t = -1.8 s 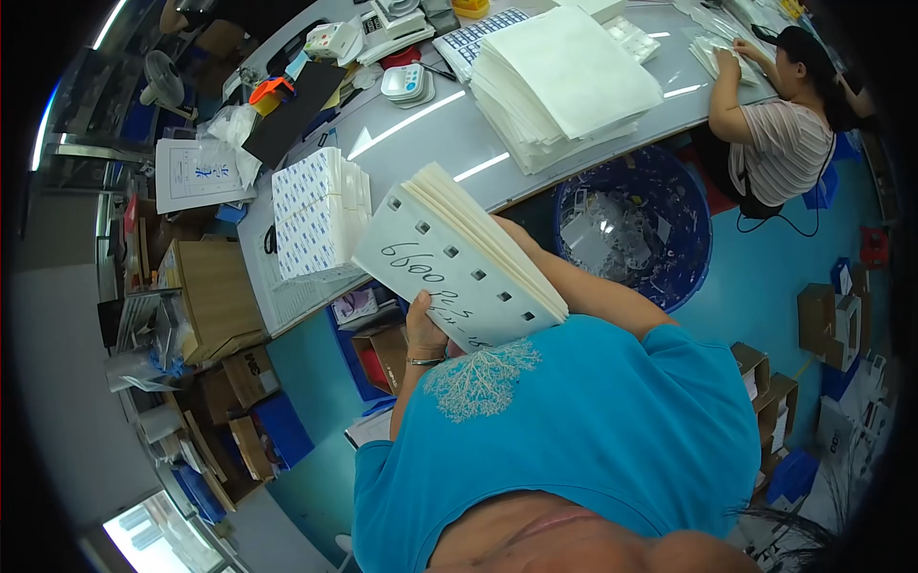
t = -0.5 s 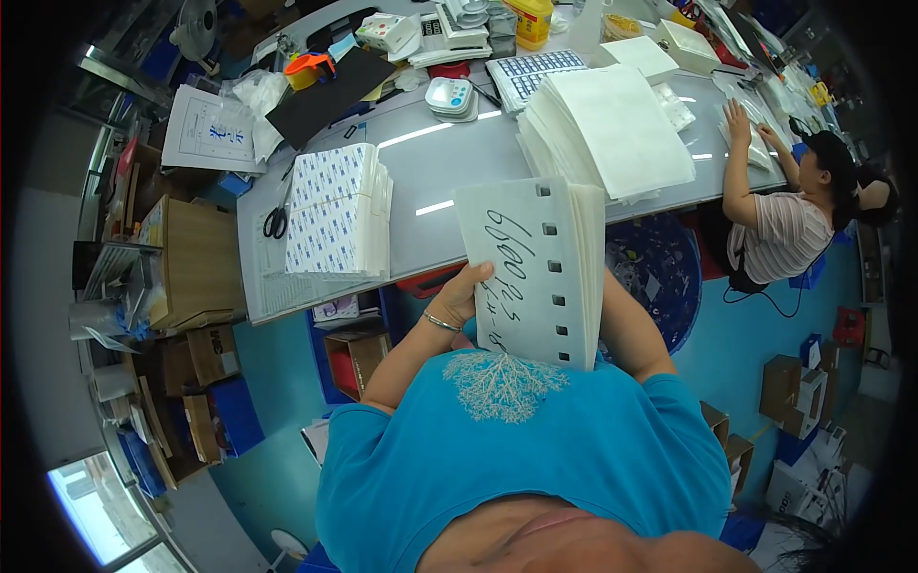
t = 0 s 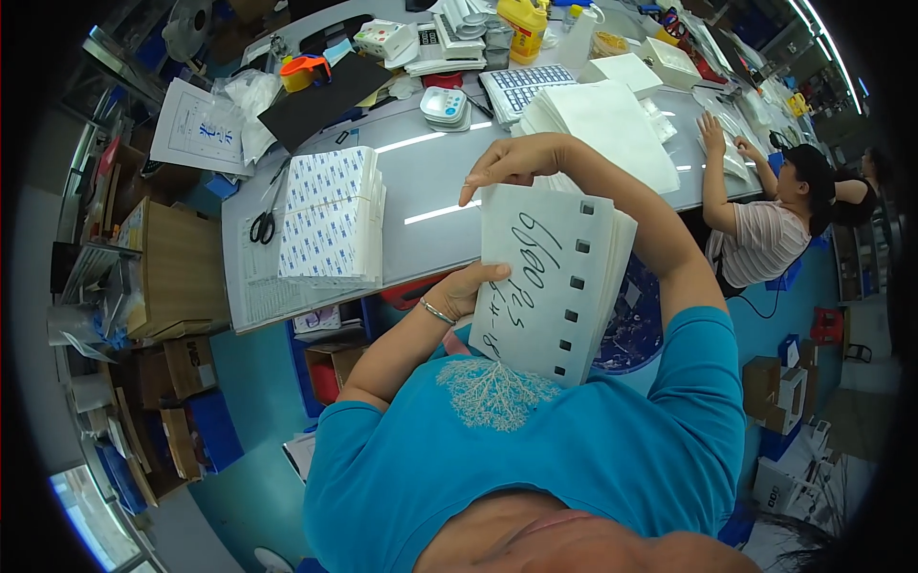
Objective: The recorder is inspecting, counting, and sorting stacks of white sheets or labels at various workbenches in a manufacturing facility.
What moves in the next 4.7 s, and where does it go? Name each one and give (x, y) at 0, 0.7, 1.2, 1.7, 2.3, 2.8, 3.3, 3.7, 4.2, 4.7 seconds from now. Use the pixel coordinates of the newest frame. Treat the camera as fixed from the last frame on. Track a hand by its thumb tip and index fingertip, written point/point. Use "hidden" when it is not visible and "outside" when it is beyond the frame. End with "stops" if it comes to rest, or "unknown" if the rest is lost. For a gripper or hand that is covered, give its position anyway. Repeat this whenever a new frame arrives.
stack of punched sheets with handwriting: (552, 279) (520, 275) (528, 276) (521, 278) (490, 200) (482, 187) stops
bundle of white sheets with blue-printed backing: (323, 212) (323, 212) (323, 212) (323, 212) (323, 212) (323, 212) (333, 216) (306, 170) (408, 216) (434, 255)
thin pale rubber band: hidden (516, 230) (530, 271) (522, 288) (492, 204) hidden hidden hidden hidden hidden
yellow rubber band: (324, 203) (324, 203) (324, 203) (324, 203) (324, 203) (324, 203) (332, 206) (315, 182) (411, 217) (432, 257)
left hand: (505, 269)/(530, 261) (491, 263)/(501, 252) (519, 268)/(507, 244) (495, 269)/(484, 253) (463, 200)/(458, 194) (413, 254)/(403, 228) (303, 219)/(292, 220) (269, 215)/(270, 203) (385, 236)/(384, 213) (419, 275)/(403, 249)
right hand: (471, 179)/(468, 195) (585, 231)/(580, 221) (583, 244)/(572, 228) (555, 271)/(558, 246) (518, 198)/(525, 176) (466, 230)/(464, 212) (347, 220)/(367, 204) (336, 192)/(349, 149) (459, 188)/(438, 173) (487, 241)/(492, 237)

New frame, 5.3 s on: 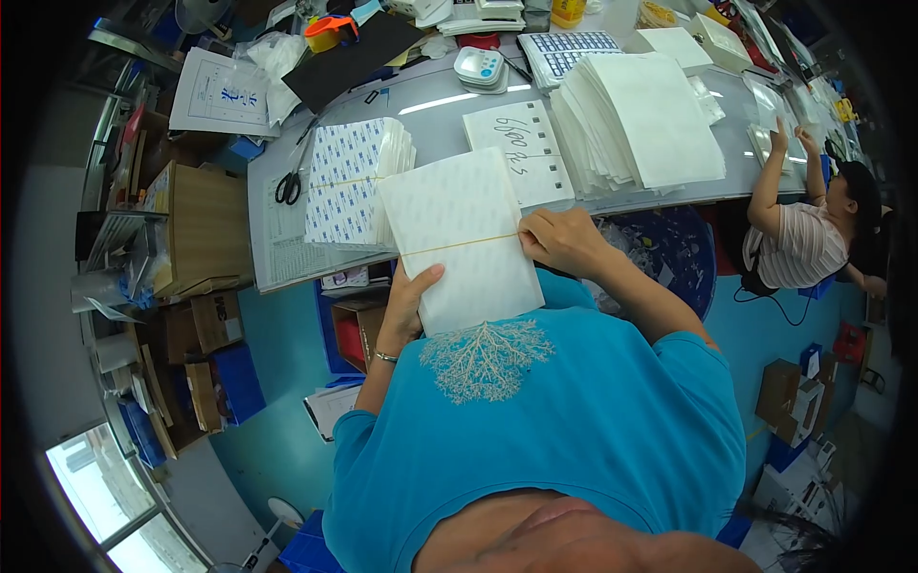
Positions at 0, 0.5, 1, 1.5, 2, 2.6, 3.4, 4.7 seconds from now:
bundle of white sheets with blue-printed backing: (462, 241) (452, 237) (364, 204) (348, 178) (353, 188) (345, 197) (361, 184) (348, 174)
yellow rubber band: (463, 244) (434, 175) hidden hidden hidden hidden hidden hidden
left hand: (442, 267)/(433, 235) (433, 269)/(429, 231) (339, 230)/(342, 199) (326, 194)/(324, 172) (327, 207)/(305, 181) (320, 215)/(300, 207) (333, 202)/(310, 194) (365, 238)/(362, 205)
right hand: (530, 231)/(532, 229) (499, 131)/(501, 124) (437, 74)/(433, 70) (473, 73)/(474, 77) outside outside outside (478, 182)/(475, 207)

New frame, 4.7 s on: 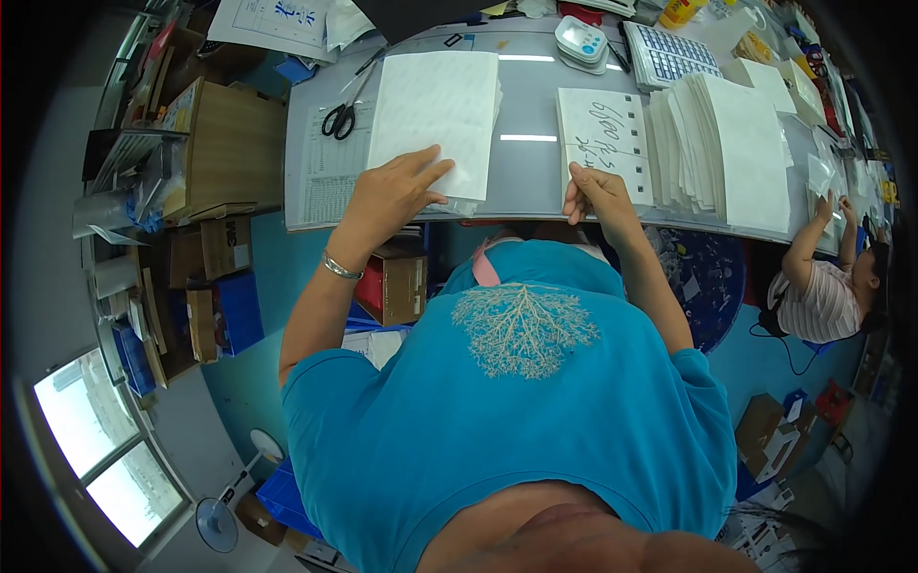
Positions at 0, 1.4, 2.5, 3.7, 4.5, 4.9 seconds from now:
bundle of white sheets with blue-printed backing: (435, 123) (596, 175) stops
thin sheaf of white die-cut sheets: hidden (379, 89) (680, 270) (723, 322) stops
left hand: (441, 199)/(446, 161) (360, 112)/(345, 87) (658, 255)/(652, 231) (721, 306)/(713, 297) (729, 315)/(718, 298) (732, 307)/(722, 294)
right hand: (578, 169)/(567, 193) (466, 109)/(462, 91) (761, 261)/(746, 240) (766, 352)/(768, 338) (753, 339)/(752, 330) (756, 350)/(752, 335)

